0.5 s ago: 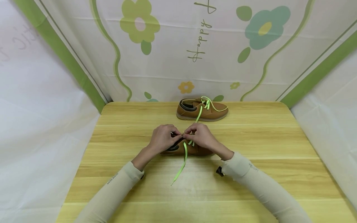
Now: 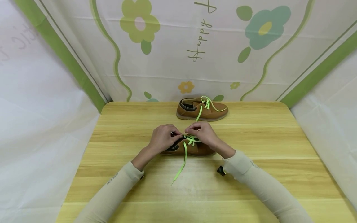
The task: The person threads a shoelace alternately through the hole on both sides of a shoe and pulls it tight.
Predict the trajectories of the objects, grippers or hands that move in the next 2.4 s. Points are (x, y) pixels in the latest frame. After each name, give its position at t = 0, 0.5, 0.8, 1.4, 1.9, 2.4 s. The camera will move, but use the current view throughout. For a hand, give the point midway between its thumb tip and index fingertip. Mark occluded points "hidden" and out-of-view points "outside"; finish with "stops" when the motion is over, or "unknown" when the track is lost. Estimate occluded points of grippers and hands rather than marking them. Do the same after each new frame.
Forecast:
left hand: (181, 137) (181, 137) (182, 137) (182, 136) (182, 136) (173, 130)
right hand: (186, 132) (209, 118) (221, 118) (222, 132) (220, 138) (222, 136)

